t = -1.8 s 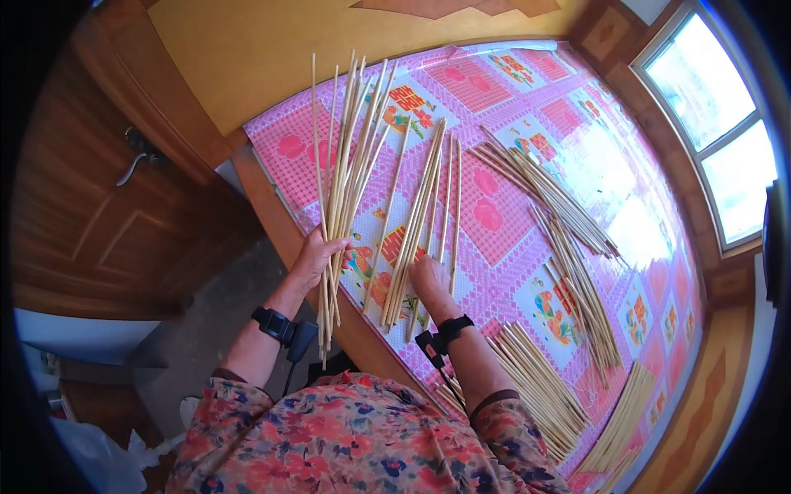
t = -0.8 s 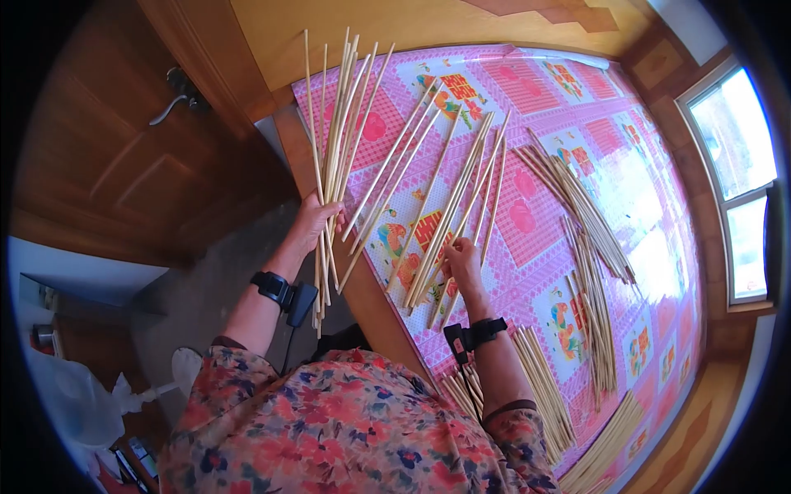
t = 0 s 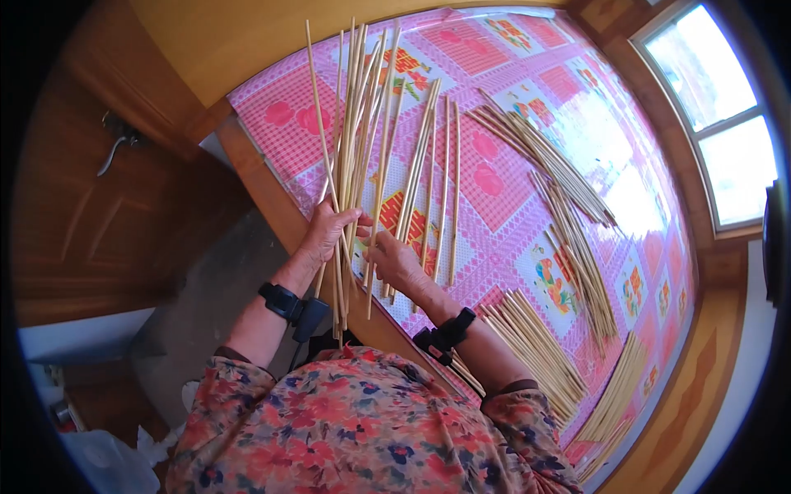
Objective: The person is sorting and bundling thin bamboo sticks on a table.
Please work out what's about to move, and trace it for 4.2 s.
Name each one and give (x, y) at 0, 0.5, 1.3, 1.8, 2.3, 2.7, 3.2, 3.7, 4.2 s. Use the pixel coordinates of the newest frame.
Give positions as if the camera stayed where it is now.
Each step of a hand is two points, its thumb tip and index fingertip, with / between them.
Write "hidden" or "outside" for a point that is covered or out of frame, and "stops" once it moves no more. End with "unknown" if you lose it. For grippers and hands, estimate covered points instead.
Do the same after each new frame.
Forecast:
bundle of bamboo sticks: (350, 173) (413, 173) (599, 233) (601, 307) (589, 305) (591, 295) (592, 293) (587, 296) (587, 300)
white string with needle: hidden hidden hidden (600, 370) (600, 370) (599, 372) (598, 367) (595, 366) (621, 383)
left hand: (358, 204)/(358, 198) (418, 209)/(424, 198) (580, 284)/(583, 270) (588, 290)/(595, 289) (580, 291)/(591, 289) (578, 289)/(596, 278) (577, 292)/(597, 282) (582, 279)/(593, 281) (557, 333)/(572, 328)
right hand: (373, 248)/(376, 245) (414, 243)/(417, 235) (546, 325)/(571, 299) (581, 366)/(580, 358) (584, 367)/(585, 361) (587, 383)/(589, 378) (598, 364)/(598, 362) (595, 365)/(595, 364) (665, 389)/(665, 388)

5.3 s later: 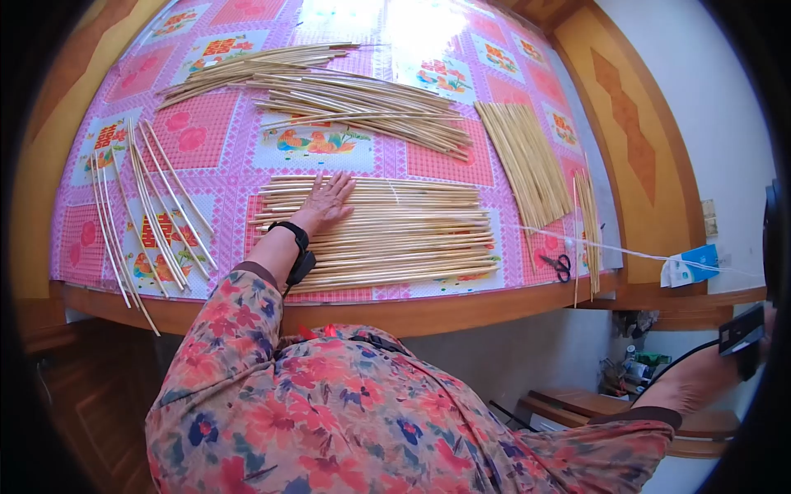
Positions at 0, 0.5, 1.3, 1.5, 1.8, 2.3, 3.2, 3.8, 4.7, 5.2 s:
white string with needle: hidden (441, 262) (391, 239) (399, 229) (396, 221) (386, 250) (393, 247) stops
pair of bamboo sticks: hidden hidden (366, 114) (369, 118) (368, 118) (402, 118) (401, 191) (371, 214) (365, 217) (392, 218)

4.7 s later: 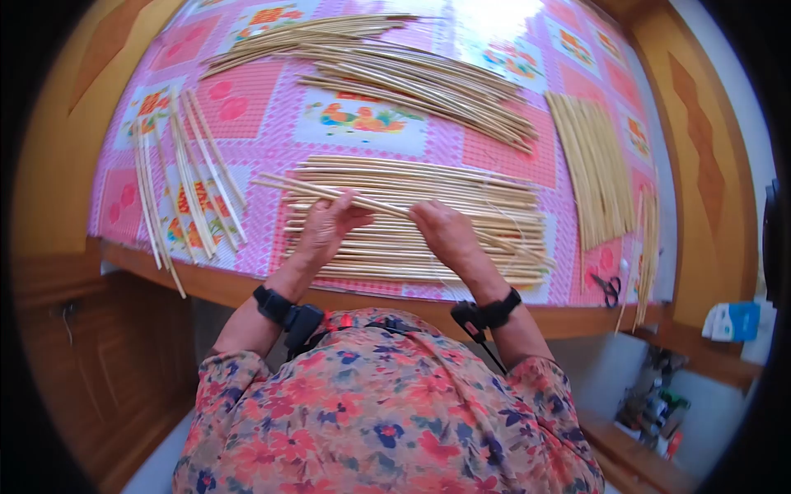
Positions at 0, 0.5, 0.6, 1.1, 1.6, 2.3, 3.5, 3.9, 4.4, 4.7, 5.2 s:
pair of bamboo sticks: (398, 211) (429, 216) (430, 216) (402, 202) (395, 189) (416, 181) (415, 201) (415, 204) (419, 207) (400, 201) (404, 200)
left hand: (346, 190)/(357, 191) (333, 188)/(340, 186) (335, 189)/(342, 186) (366, 186)/(378, 189) (375, 174)/(390, 175) (373, 167)/(385, 158) (340, 183)/(350, 179) (337, 184)/(345, 182) (342, 187)/(352, 186) (347, 183)/(356, 184) (351, 183)/(361, 182)
right hand: (414, 213)/(417, 213) (412, 213)/(408, 204) (411, 215)/(407, 206) (411, 208)/(414, 198) (456, 159)/(465, 158) (475, 180)/(465, 176) (488, 203)/(478, 203) (498, 209)/(488, 212) (500, 213)/(491, 214) (506, 217)/(499, 217) (516, 217)/(508, 219)

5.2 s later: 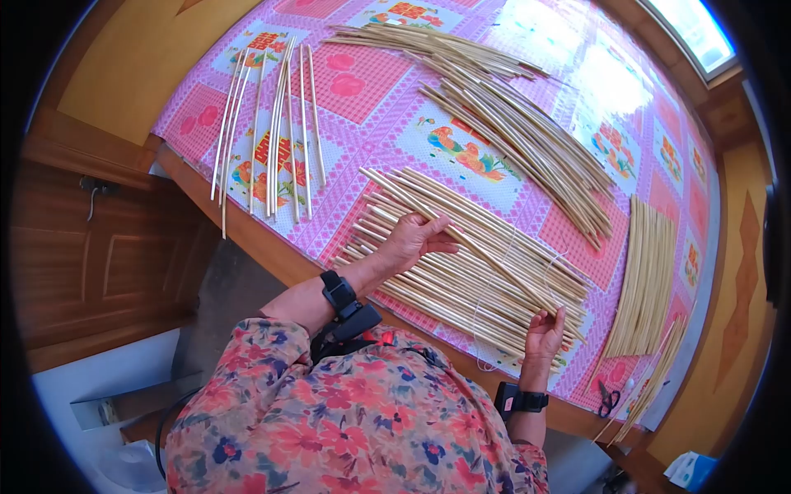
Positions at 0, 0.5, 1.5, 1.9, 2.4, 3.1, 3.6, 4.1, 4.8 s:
pair of bamboo sticks: (480, 251) (481, 246) (483, 240) (490, 245) (495, 247) (494, 238) (497, 241) (487, 234) (465, 214)
single bamboo stick: hidden hidden hidden hidden hidden hidden (500, 235) (582, 198) (703, 179)
left hand: (444, 216)/(452, 220) (438, 208)/(447, 210) (460, 218)/(469, 218) (458, 217)/(467, 218) (455, 214)/(463, 214) (505, 258)/(510, 240) (512, 261)/(518, 257) (500, 243)/(509, 248) (475, 210)/(485, 211)
right hand: (565, 306)/(558, 305) (570, 301)/(563, 295) (550, 279)/(547, 275) (550, 278)/(547, 272) (569, 284)/(559, 276) (478, 223)/(480, 210) (485, 225)/(485, 221) (580, 189)/(578, 180) (715, 170)/(710, 152)

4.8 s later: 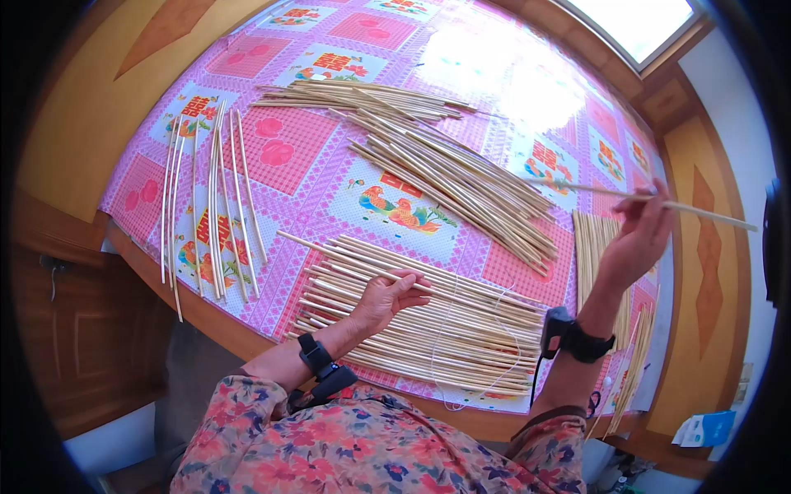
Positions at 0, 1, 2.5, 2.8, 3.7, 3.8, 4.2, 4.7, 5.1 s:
pair of bamboo sticks: (402, 280) (388, 270) (434, 266) (438, 284) (453, 322) (451, 323) (412, 301) (417, 300) (424, 301)
single bamboo stick: (643, 199) (429, 160) (443, 186) (443, 186) (443, 186) (443, 186) (443, 186) hidden hidden
left hand: (410, 275)/(421, 273) (396, 265)/(405, 265) (381, 250)/(389, 239) (381, 268)/(389, 262) (370, 288)/(381, 281) (377, 289)/(387, 283) (400, 292)/(410, 290) (397, 283)/(409, 283) (364, 259)/(377, 264)
right hand: (655, 194)/(649, 175) (424, 161)/(420, 153) (415, 263)/(412, 257) (419, 283)/(418, 275) (543, 345)/(537, 335) (538, 346)/(532, 336) (533, 347)/(528, 338) stops

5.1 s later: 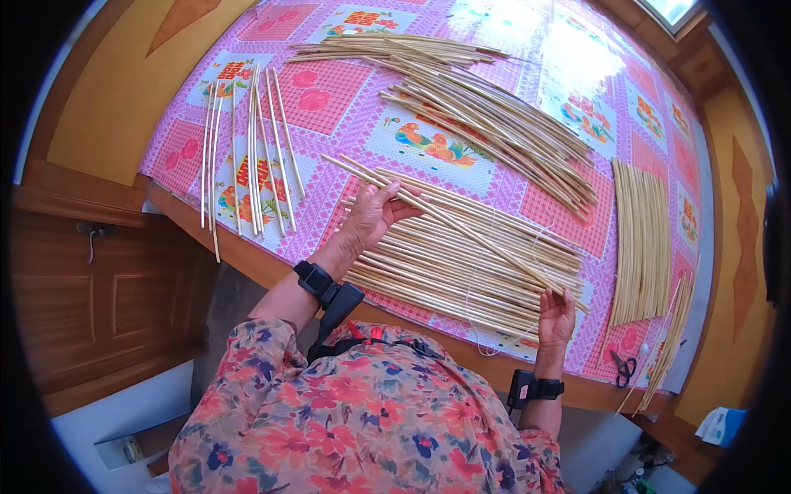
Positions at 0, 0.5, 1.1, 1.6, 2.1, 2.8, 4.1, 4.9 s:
pair of bamboo sticks: (457, 226) (460, 223) (466, 227) (479, 241) (481, 246) (466, 239) (463, 232) (476, 230)
left hand: (395, 177)/(409, 183) (402, 177)/(416, 185) (429, 196)/(438, 199) (433, 207)/(438, 206) (419, 208)/(425, 206) (417, 203)/(425, 205) (428, 202)/(436, 204) (429, 201)/(433, 201)
right hand: (568, 291)/(564, 284) (570, 291)/(567, 284) (570, 290)/(566, 281) (563, 284)/(558, 278) (568, 288)/(559, 277) (564, 293)/(558, 284) (574, 290)/(567, 282) (493, 244)/(487, 228)

